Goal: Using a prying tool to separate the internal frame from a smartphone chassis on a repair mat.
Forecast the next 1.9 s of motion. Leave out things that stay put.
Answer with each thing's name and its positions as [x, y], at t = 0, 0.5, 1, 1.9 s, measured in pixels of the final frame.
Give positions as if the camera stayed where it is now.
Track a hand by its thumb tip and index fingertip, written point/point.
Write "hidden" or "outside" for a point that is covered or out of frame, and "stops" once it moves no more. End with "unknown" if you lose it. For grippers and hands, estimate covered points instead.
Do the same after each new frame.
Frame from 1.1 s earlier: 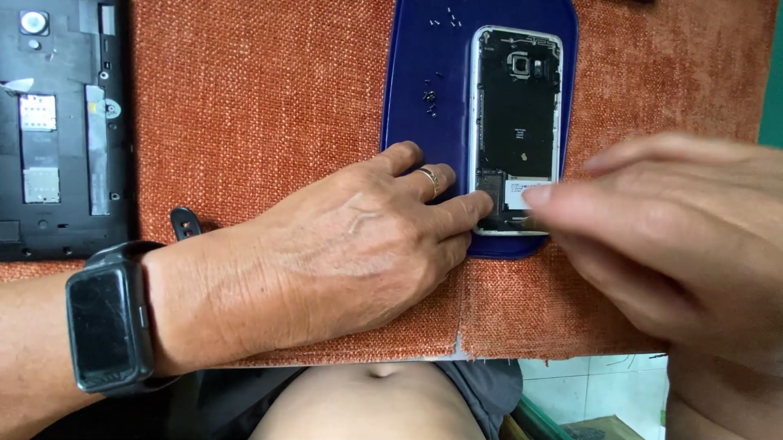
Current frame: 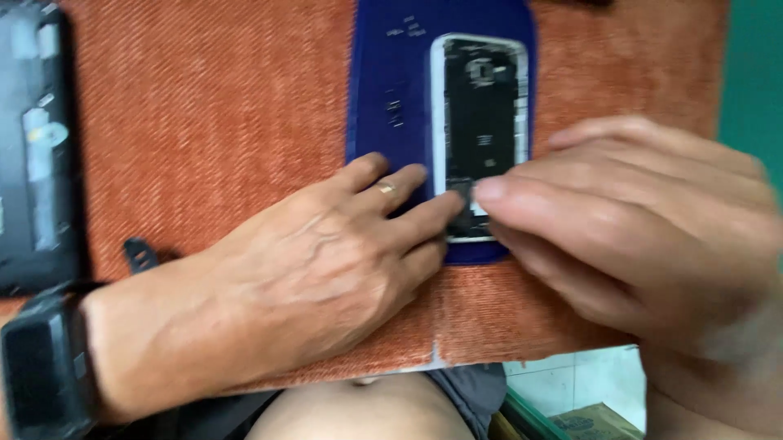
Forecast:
left hand: [421, 267]/[417, 251] [429, 290]/[448, 238] [433, 273]/[424, 252] [420, 274]/[423, 251]
right hand: [495, 227]/[486, 204] [518, 262]/[476, 254] [509, 223]/[491, 191] [503, 205]/[498, 181]

